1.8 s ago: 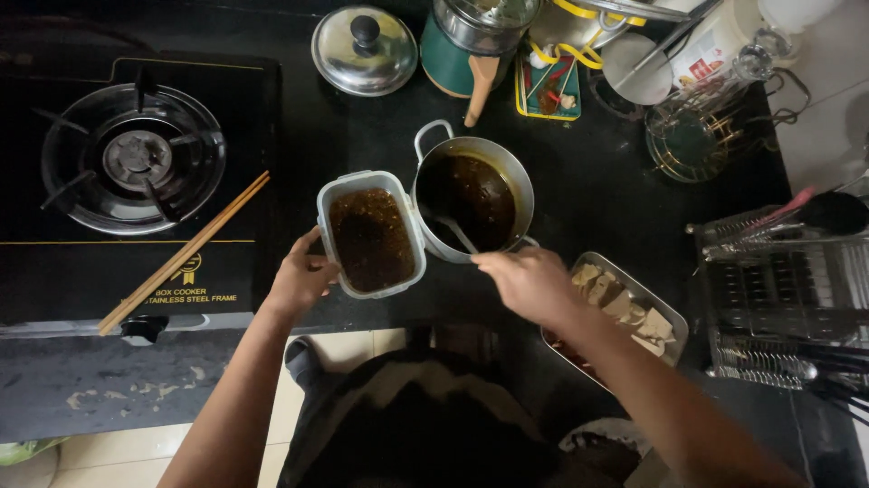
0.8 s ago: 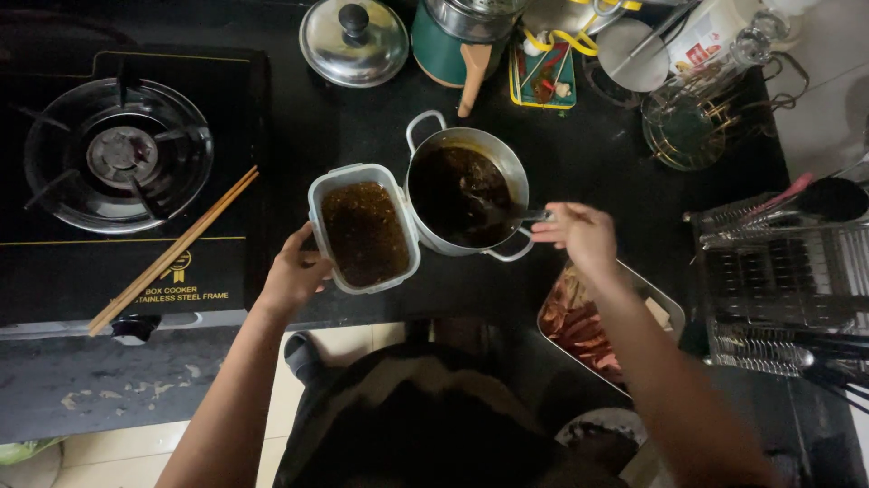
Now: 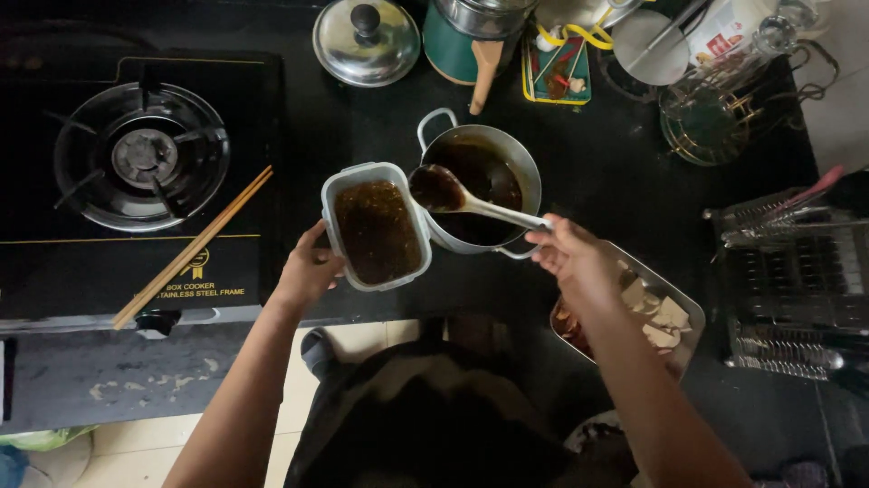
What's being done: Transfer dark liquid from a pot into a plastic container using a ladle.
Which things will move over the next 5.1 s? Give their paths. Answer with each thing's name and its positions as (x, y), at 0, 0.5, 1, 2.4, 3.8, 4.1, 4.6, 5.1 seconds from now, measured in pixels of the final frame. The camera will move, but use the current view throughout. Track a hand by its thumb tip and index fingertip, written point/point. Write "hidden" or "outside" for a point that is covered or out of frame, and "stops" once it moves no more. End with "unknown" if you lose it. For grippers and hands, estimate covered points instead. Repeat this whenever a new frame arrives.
metal ladle: (474, 205) (410, 217) (482, 190) (476, 199) (506, 189) (490, 202) (490, 190) (445, 223)
right hand: (563, 218)/(547, 216) (480, 262)/(465, 251) (557, 227)/(537, 221) (560, 224)/(542, 220) (556, 208)/(546, 203) (539, 213)/(528, 208) (567, 223)/(552, 216) (533, 245)/(513, 237)

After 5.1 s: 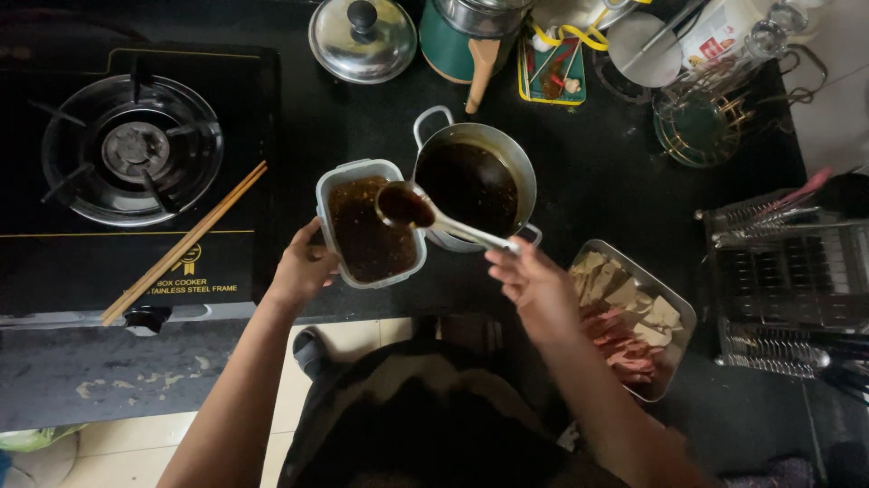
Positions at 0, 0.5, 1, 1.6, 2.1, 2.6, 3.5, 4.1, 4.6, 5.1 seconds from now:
metal ladle: (444, 222) (430, 227) (496, 189) (486, 196) (485, 196) (431, 217) (487, 192) (490, 198) (489, 186) (447, 211)
right hand: (531, 244)/(511, 237) (499, 250)/(480, 240) (563, 226)/(548, 216) (536, 211)/(524, 206) (555, 231)/(544, 227) (512, 248)/(491, 241) (560, 232)/(544, 224) (529, 215)/(508, 209) (543, 228)/(525, 221) (520, 246)/(499, 243)

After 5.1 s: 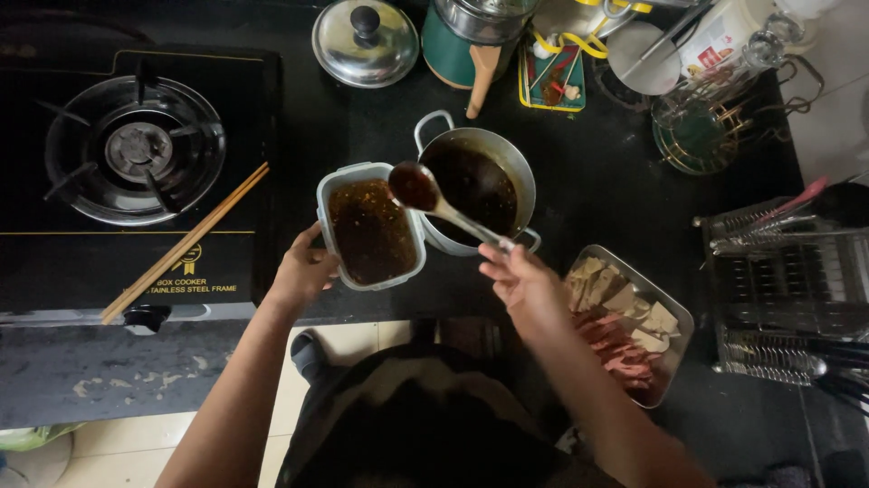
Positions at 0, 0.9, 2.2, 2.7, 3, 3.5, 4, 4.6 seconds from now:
metal ladle: (447, 211) (450, 211) (487, 193) (430, 207) (433, 204) (505, 189) (491, 204) (469, 199)
right hand: (519, 247)/(499, 244) (516, 250)/(495, 246) (557, 227)/(537, 223) (511, 246)/(490, 236) (505, 245)/(486, 232) (560, 225)/(545, 224) (550, 229)/(535, 228) (546, 231)/(525, 229)

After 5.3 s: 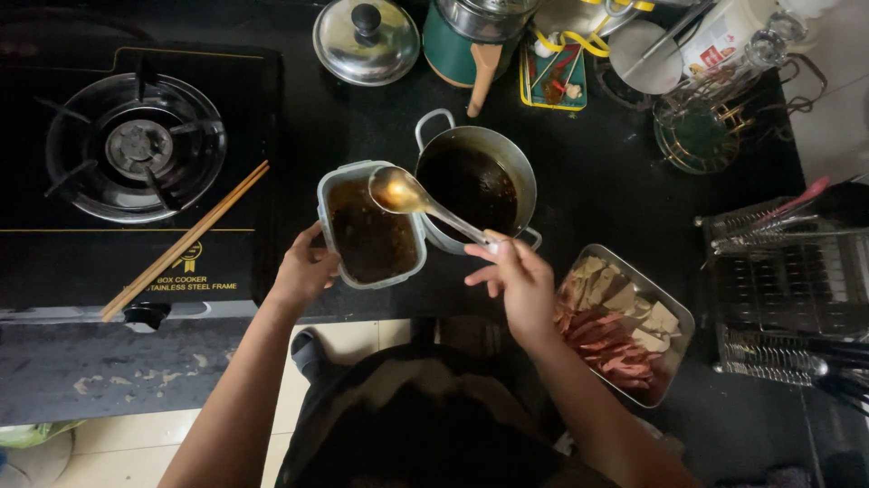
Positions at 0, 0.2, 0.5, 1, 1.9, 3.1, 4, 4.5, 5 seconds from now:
metal ladle: (430, 207) (457, 203) (501, 194) (487, 213) (435, 212) (504, 203) (487, 203) (434, 221) (425, 226)
right hand: (505, 244)/(487, 228) (530, 237)/(509, 241) (562, 229)/(547, 230) (546, 241)/(532, 240) (522, 246)/(497, 243) (564, 230)/(548, 229) (558, 234)/(541, 231) (517, 248)/(495, 247) (501, 245)/(480, 235)

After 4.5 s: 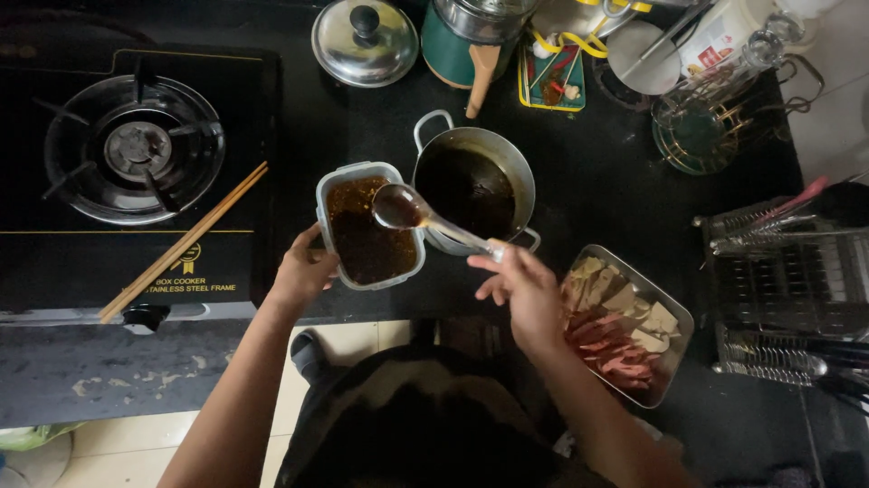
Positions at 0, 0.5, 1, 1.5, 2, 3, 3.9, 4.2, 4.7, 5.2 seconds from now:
metal ladle: (433, 222) (424, 227) (487, 192) (479, 228) (490, 200) (427, 224) (490, 217) (476, 219) (476, 200) (421, 211)
right hand: (516, 249)/(494, 248) (500, 246)/(479, 236) (558, 227)/(542, 226) (533, 237)/(518, 237) (562, 231)/(541, 227) (500, 250)/(479, 239) (543, 234)/(530, 228) (541, 245)/(527, 240) (555, 231)/(536, 229) (502, 254)/(483, 241)

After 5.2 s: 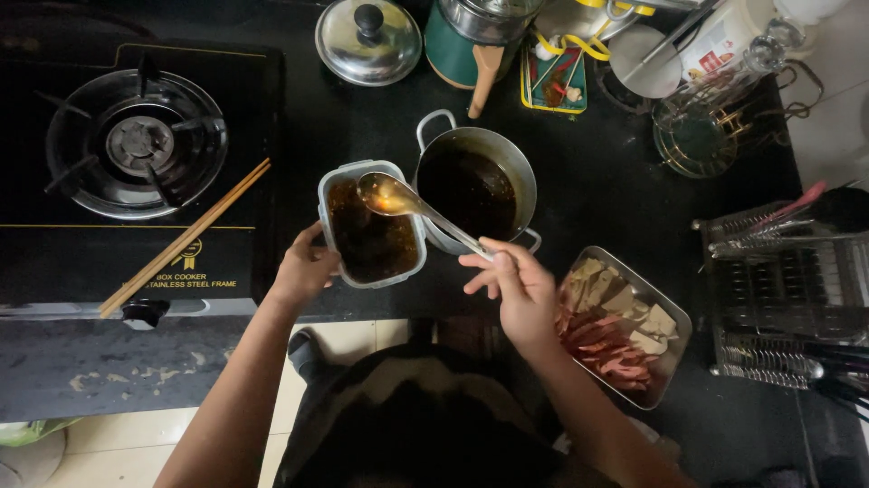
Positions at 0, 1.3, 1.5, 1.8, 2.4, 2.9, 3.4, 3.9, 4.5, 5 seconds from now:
metal ladle: (422, 210) (477, 224) (480, 216) (479, 201) (416, 220) (449, 219) (499, 203) (477, 221) (474, 197) (423, 227)
right hand: (503, 253)/(484, 240) (536, 246)/(521, 241) (547, 245)/(531, 239) (556, 234)/(536, 232) (502, 256)/(481, 244) (544, 231)/(518, 229) (563, 231)/(549, 228) (539, 239)/(524, 234) (555, 232)/(535, 223) (500, 249)/(479, 244)

